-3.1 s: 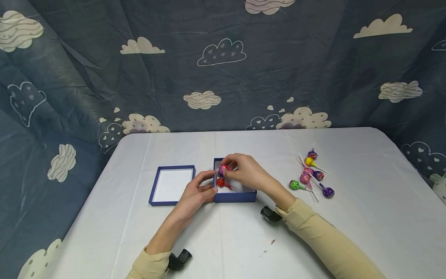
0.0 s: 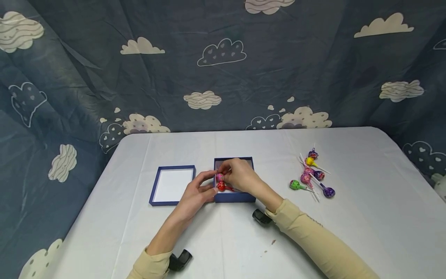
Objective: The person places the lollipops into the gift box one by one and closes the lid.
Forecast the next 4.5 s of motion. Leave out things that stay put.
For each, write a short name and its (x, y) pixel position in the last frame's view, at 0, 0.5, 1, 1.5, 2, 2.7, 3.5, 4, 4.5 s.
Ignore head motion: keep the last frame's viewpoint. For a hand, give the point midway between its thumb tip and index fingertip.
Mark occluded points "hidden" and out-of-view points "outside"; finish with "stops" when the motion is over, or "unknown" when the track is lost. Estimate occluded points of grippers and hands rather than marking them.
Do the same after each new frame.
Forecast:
right hand: (228, 175) (228, 170) (234, 166) (248, 167) (268, 170) (290, 179) (301, 185) stops

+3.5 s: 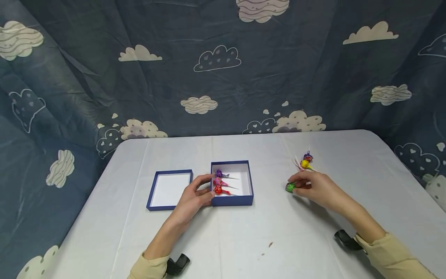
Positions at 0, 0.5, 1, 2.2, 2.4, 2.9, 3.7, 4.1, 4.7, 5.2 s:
green lollipop: (291, 188) (291, 188) (291, 188) (279, 178) (277, 177) (268, 174) (247, 172) (240, 170) (227, 169) (221, 171)
right hand: (296, 187) (295, 188) (294, 189) (283, 180) (280, 178) (272, 175) (251, 173) (243, 171) (231, 169) (226, 170)

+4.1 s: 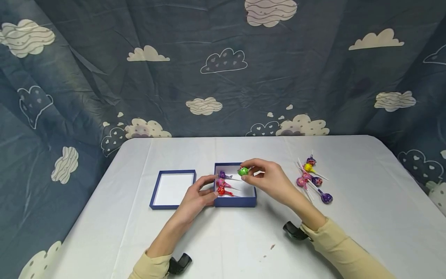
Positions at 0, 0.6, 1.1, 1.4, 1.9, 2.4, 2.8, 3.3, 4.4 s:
green lollipop: (244, 171) (231, 170) (225, 172) (225, 173) (226, 175) stops
right hand: (247, 172) (235, 170) (230, 171) (230, 173) (230, 175) stops

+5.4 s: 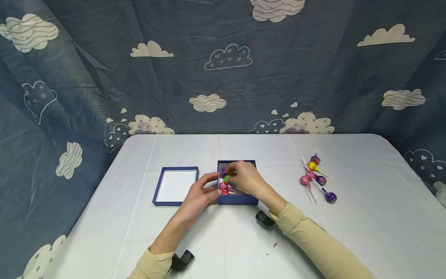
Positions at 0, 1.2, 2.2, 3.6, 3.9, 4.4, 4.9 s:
right hand: (234, 177) (233, 172) (267, 176) (326, 187) (333, 192) (334, 197) (332, 197)

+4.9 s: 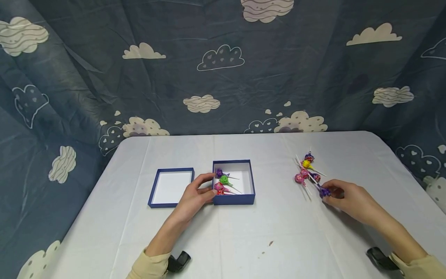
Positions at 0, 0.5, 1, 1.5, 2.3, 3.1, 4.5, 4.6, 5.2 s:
purple and red lollipop: (324, 193) (323, 187) (319, 179) (310, 176) (297, 176) (282, 174) (262, 172) (260, 171) (249, 169)
right hand: (326, 194) (325, 188) (322, 179) (313, 176) (300, 177) (284, 174) (266, 172) (264, 172) (252, 169)

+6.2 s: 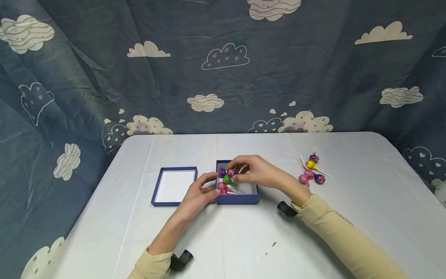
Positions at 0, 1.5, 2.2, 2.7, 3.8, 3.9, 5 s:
purple and red lollipop: (231, 173) (230, 184) stops
right hand: (237, 174) (238, 184) (238, 185) (237, 183) (265, 168) (269, 167) (309, 174)

